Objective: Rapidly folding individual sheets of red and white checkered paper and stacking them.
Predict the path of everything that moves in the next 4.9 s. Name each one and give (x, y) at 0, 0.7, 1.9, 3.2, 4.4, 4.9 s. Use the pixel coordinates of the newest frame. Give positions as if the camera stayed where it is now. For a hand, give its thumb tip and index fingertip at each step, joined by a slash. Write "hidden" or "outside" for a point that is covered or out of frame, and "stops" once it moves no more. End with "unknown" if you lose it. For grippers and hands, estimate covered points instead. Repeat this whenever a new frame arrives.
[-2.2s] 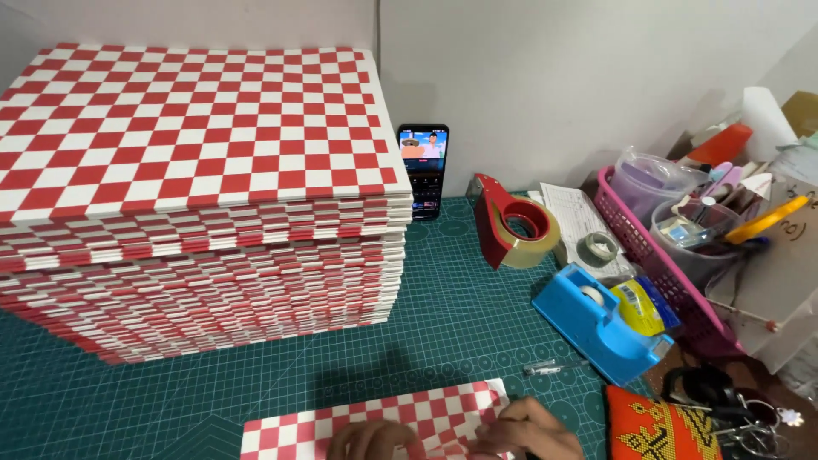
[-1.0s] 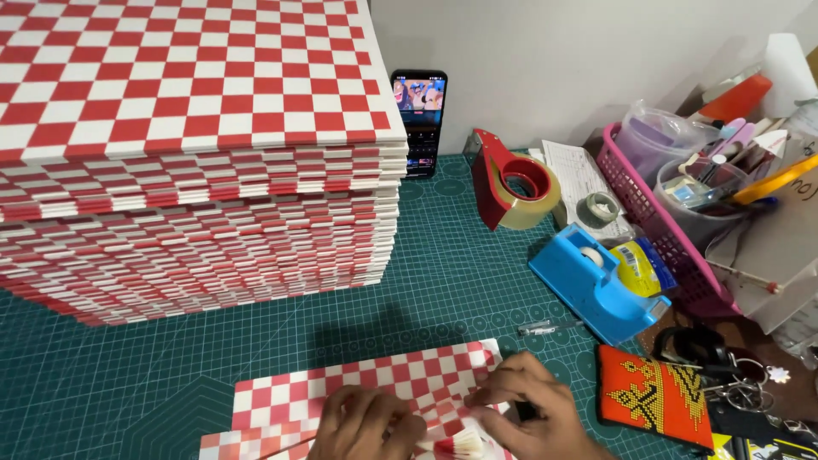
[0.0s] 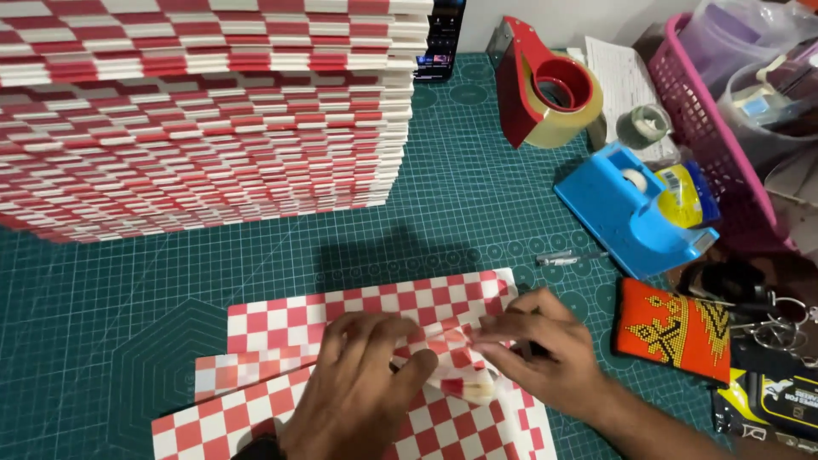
left hand: (402, 372)/(425, 357) (396, 365)/(436, 352) (433, 396)/(430, 355) (455, 423)/(417, 360) (417, 380)/(423, 355) (424, 391)/(422, 354)
right hand: (475, 351)/(481, 329) (482, 337)/(489, 301) (479, 342)/(489, 300) (475, 342)/(480, 307) (486, 343)/(490, 322) (478, 351)/(483, 332)

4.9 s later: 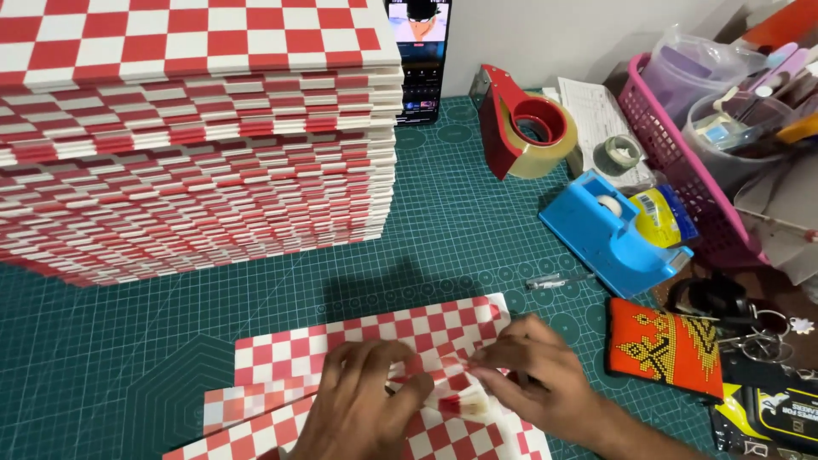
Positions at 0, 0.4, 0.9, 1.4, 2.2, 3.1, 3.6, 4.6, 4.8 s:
left hand: (426, 419)/(422, 382) (448, 427)/(418, 390) (460, 456)/(426, 386) (398, 407)/(423, 382) (399, 401)/(425, 382) (392, 400)/(420, 391) (395, 395)/(420, 389) stops
right hand: (474, 377)/(477, 358) (473, 368)/(473, 337) (476, 362)/(476, 333) (485, 373)/(487, 355) (486, 360)/(481, 344) (475, 368)/(472, 344) (472, 365)/(473, 336) (482, 373)/(485, 351) (475, 368)/(477, 333)

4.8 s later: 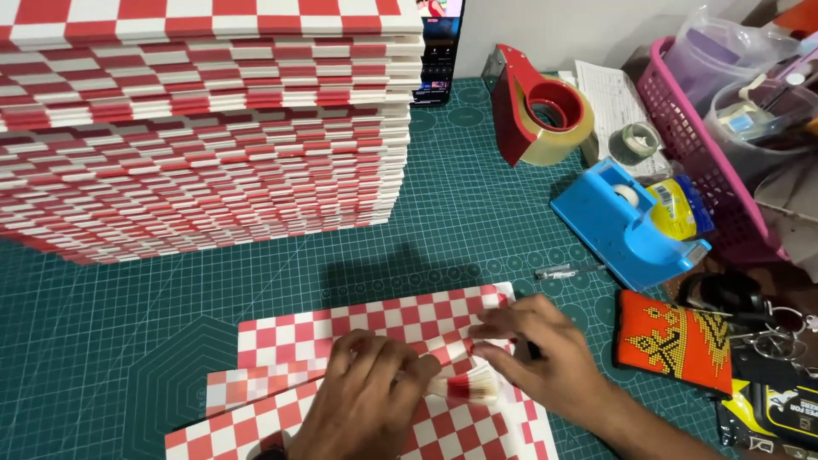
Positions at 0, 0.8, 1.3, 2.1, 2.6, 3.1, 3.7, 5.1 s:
bundle of red and white checkered paper sheets: (415, 417) (415, 416) (414, 424) (413, 424) (412, 426) (415, 421) (409, 433) (427, 422)
left hand: (404, 377)/(427, 370) (401, 383)/(425, 372) (402, 383)/(418, 394) (429, 368)/(422, 394) (430, 374)/(421, 397) (427, 379)/(417, 401) (427, 384)/(423, 399) (415, 393)/(423, 389)
right hand: (481, 355)/(485, 321) (484, 363)/(489, 337) (480, 404)/(479, 357) (479, 399)/(479, 358) (484, 416)/(480, 368) (473, 409)/(468, 383) (476, 382)/(467, 366) (506, 404)/(475, 378)

